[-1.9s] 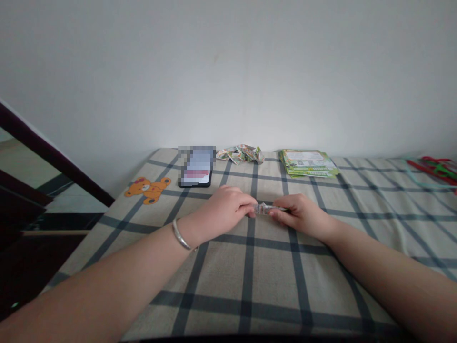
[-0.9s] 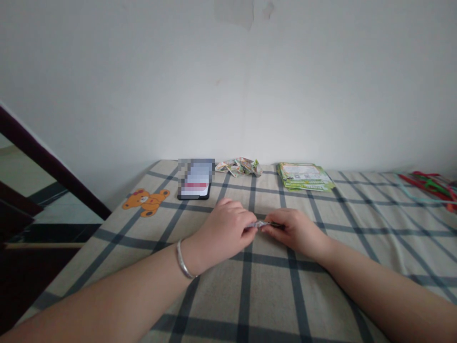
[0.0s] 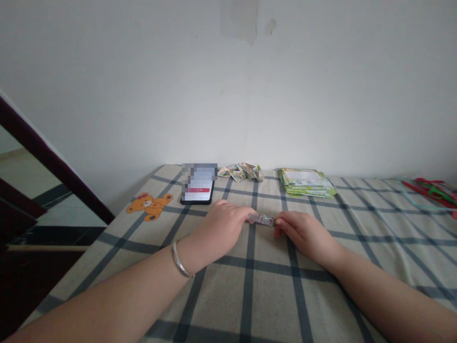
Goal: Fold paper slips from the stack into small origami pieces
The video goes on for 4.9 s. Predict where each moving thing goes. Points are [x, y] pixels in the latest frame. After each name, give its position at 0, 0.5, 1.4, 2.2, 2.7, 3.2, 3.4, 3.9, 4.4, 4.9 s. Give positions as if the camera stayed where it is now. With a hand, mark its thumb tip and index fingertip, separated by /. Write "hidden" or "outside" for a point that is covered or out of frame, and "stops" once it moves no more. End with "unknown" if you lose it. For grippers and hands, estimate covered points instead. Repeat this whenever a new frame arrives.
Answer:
small folded paper piece: [263, 219] [263, 215] [273, 202] [256, 180] stops
green-edged printed paper slip: [305, 178] [305, 178] [305, 178] [305, 178] [305, 178] [305, 178] [305, 178] [304, 181] [292, 207] [270, 217]
left hand: [247, 218]/[256, 222] [249, 217]/[255, 212] [248, 229]/[260, 206] [252, 231]/[258, 220] [252, 231]/[258, 220] [252, 232]/[260, 221] [253, 232]/[260, 221] [252, 232]/[260, 221] [250, 230]/[258, 205] [254, 232]/[259, 220]
right hand: [277, 221]/[278, 235] [279, 222]/[274, 219] [282, 209]/[281, 210] [269, 190]/[267, 192] [266, 193]/[265, 186] [293, 189]/[295, 182] [291, 192]/[293, 183] [299, 186]/[300, 188] [285, 217]/[288, 221] [276, 232]/[270, 233]

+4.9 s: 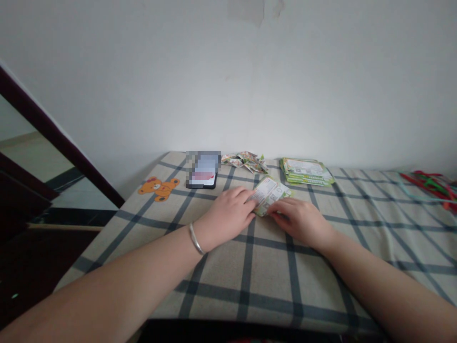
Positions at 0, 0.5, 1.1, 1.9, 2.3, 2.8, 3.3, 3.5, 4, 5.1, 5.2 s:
green-edged printed paper slip: [270, 195] [264, 198] [263, 198] [266, 199] [268, 202] [267, 204] [267, 201] [267, 200] [265, 199] [265, 206] [263, 208]
left hand: [254, 214]/[259, 203] [246, 222]/[249, 216] [250, 221]/[249, 221] [256, 220]/[255, 219] [261, 224]/[259, 218] [250, 214]/[258, 197] [252, 219]/[263, 213] [253, 218]/[261, 211] [251, 216]/[259, 206] [256, 220]/[258, 211] [254, 221]/[257, 209]
right hand: [275, 214]/[269, 215] [279, 216]/[270, 218] [282, 221]/[279, 223] [278, 219]/[272, 221] [285, 221]/[275, 222] [275, 207]/[274, 209] [274, 203]/[271, 203] [274, 210]/[270, 209] [272, 212]/[264, 209] [274, 222]/[264, 216] [273, 221]/[263, 216]

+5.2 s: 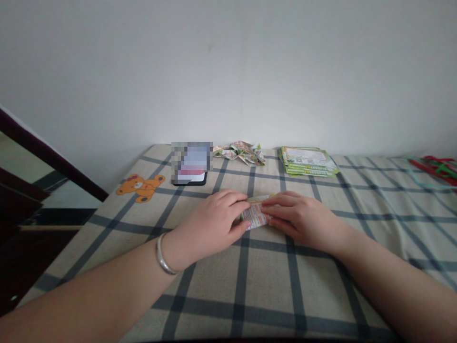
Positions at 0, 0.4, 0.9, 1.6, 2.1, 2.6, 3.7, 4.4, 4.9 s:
left hand: [248, 221]/[252, 207] [243, 216]/[244, 199] [242, 213]/[244, 200] [241, 210]/[243, 200] [243, 211]/[248, 200] [242, 214]/[244, 202] [245, 204]/[249, 201] [245, 206]/[251, 195] [247, 204]/[253, 193]
right hand: [270, 221]/[259, 214] [269, 221]/[256, 213] [269, 215]/[257, 209] [266, 207]/[266, 197] [262, 210]/[269, 203] [264, 208]/[268, 200] [264, 207]/[262, 202] [273, 195]/[271, 199] [271, 196]/[270, 197]

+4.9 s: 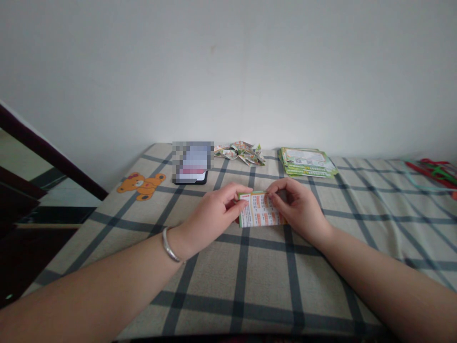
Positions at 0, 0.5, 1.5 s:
left hand: [247, 203]/[253, 193] [242, 196]/[246, 187] [244, 195]/[245, 186]
right hand: [271, 195]/[270, 196] [267, 197]/[267, 189] [271, 196]/[276, 188]

